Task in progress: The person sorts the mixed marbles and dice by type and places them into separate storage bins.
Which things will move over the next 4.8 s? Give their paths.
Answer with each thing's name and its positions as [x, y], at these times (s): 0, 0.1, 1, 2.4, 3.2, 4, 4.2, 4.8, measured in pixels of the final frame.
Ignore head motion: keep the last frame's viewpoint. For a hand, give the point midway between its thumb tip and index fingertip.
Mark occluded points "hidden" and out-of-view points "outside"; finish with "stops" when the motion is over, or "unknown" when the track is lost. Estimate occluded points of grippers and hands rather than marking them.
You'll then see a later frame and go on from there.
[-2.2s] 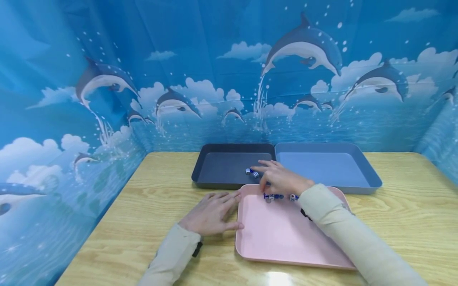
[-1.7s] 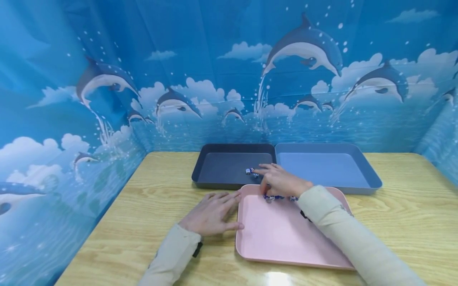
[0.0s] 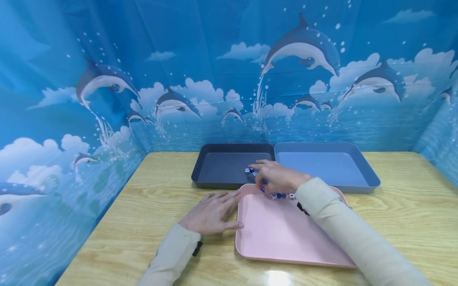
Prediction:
blue die: [263, 189] [262, 188] [260, 183] [261, 171] stops
right hand: [262, 194] [261, 193] [259, 187] [257, 157] [260, 160] [266, 174] [266, 176] [270, 185]

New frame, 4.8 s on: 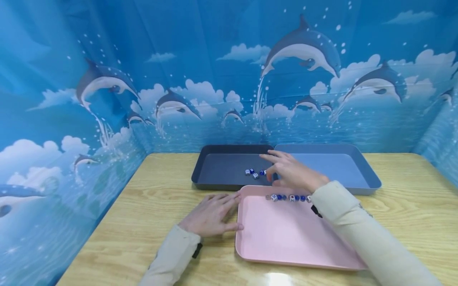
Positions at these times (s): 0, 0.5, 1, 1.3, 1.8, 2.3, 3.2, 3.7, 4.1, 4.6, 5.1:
white die: [274, 197] [274, 197] [273, 198] [274, 198] [274, 198] [274, 194] [268, 180] [267, 168] [266, 162] [263, 158] [262, 178]
right hand: [271, 187] [273, 199] [271, 201] [272, 202] [272, 201] [272, 199] [266, 184] [266, 172] [264, 163] [262, 160] [262, 159]

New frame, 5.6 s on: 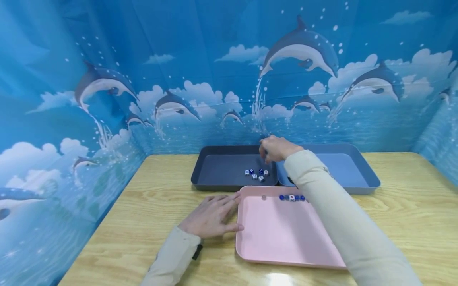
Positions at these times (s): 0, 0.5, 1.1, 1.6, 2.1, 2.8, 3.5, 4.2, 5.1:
right hand: [264, 162] [269, 164] [273, 169] [279, 175] [286, 181] [293, 195] [289, 200] [293, 204] [291, 205]

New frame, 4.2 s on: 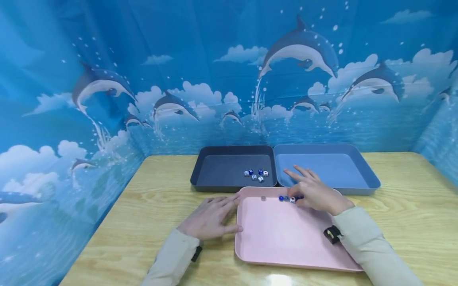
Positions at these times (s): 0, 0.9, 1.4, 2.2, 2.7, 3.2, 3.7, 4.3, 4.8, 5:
white die: [293, 199] [294, 201] [291, 193] [280, 175] [271, 173] [267, 167] [262, 165] [261, 165] [261, 170] [261, 174]
right hand: [293, 205] [291, 206] [290, 197] [278, 180] [270, 175] [265, 170] [259, 167] stops

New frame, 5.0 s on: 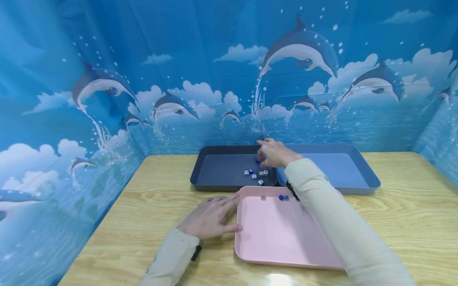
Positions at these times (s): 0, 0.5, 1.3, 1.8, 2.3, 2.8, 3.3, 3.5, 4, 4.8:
right hand: [260, 166] [260, 167] [267, 174] [277, 179] [287, 186] [295, 193] [302, 196] [303, 196] [307, 202] [306, 206]

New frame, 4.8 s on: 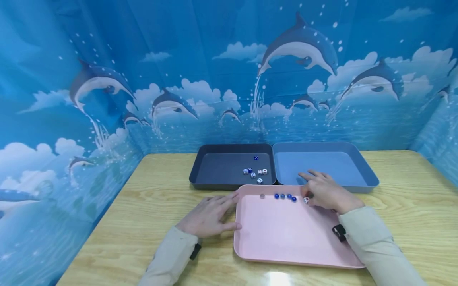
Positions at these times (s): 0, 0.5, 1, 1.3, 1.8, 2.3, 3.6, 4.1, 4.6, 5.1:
white die: [306, 200] [304, 200] [304, 200] [302, 195] [293, 184] [284, 168] [266, 159] [265, 158] [267, 168] [267, 168]
right hand: [304, 205] [304, 206] [302, 206] [300, 201] [291, 188] [282, 172] [265, 161] stops

